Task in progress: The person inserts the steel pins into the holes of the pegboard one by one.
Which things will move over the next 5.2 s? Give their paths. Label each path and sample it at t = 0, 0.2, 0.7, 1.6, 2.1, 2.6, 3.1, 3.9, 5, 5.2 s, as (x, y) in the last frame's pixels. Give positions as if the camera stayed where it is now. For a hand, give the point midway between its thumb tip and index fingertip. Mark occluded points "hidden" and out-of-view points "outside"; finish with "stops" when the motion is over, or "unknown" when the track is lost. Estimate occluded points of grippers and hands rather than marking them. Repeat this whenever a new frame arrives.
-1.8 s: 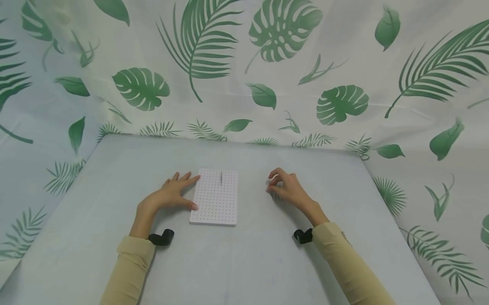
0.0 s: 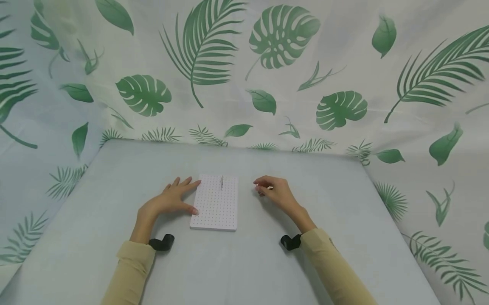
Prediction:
thin steel pin: (256, 186) (252, 185) (244, 183) (235, 184) (228, 184) (224, 184) (221, 186) stops
right hand: (263, 186) (260, 185) (252, 183) (243, 183) (236, 183) (232, 184) (230, 187) stops

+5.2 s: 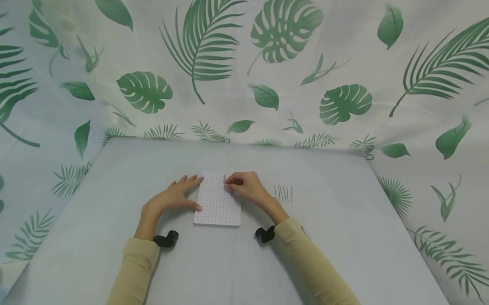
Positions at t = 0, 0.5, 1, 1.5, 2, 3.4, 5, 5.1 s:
thin steel pin: (275, 192) (275, 192) (275, 192) (275, 192) (275, 192) (275, 188) (268, 185) (267, 185)
right hand: (236, 185) (249, 186) (265, 187) (277, 188) (283, 189) (283, 186) (276, 184) (275, 184)

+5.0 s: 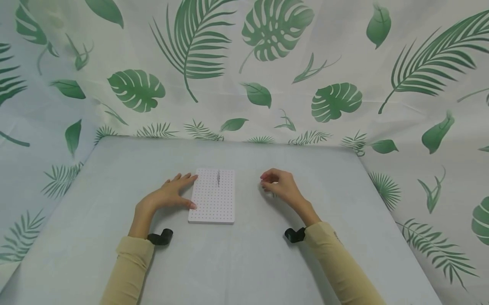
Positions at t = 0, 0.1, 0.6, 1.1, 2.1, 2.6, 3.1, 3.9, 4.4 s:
thin steel pin: (261, 182) (260, 182) (253, 181) (243, 179) (228, 179) (220, 180) (217, 181) stops
right hand: (269, 181) (268, 181) (261, 180) (251, 178) (237, 178) (229, 179) (226, 180) stops

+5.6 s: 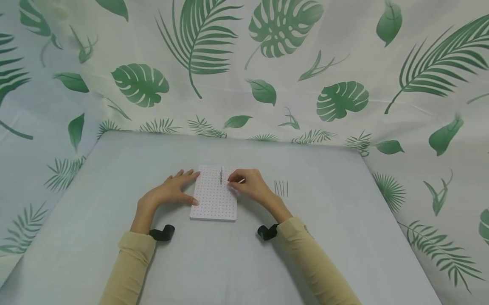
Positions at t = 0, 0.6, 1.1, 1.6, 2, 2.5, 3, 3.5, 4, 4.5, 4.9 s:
thin steel pin: (275, 188) (275, 188) (275, 188) (275, 188) (275, 188) (275, 188) (276, 186) (276, 185) (275, 184) (272, 181) (268, 180)
right hand: (237, 183) (255, 182) (268, 186) (279, 186) (286, 186) (284, 187) (284, 186) (284, 184) (283, 183) (280, 182) (276, 180)

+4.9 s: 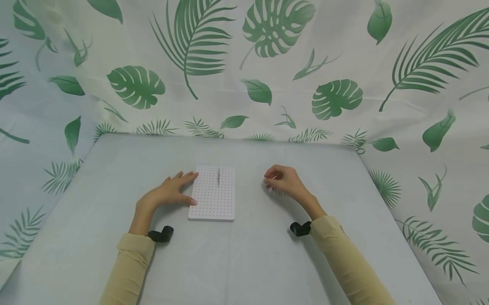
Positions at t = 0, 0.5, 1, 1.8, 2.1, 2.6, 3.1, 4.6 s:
thin steel pin: (265, 179) (258, 176) (250, 173) (237, 171) (233, 171) (227, 171) stops
right hand: (273, 179) (266, 175) (258, 171) (247, 167) (243, 166) (238, 166) (235, 167) (245, 171)

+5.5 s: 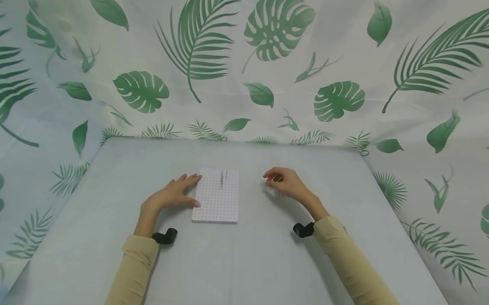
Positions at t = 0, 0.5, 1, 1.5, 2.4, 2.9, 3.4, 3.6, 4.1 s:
thin steel pin: (277, 187) (277, 187) (277, 187) (278, 187) (273, 181) (265, 179) (256, 178) (252, 178) (245, 176)
right hand: (273, 180) (286, 184) (285, 186) (286, 186) (280, 180) (273, 177) (265, 175) (262, 175) (256, 173)

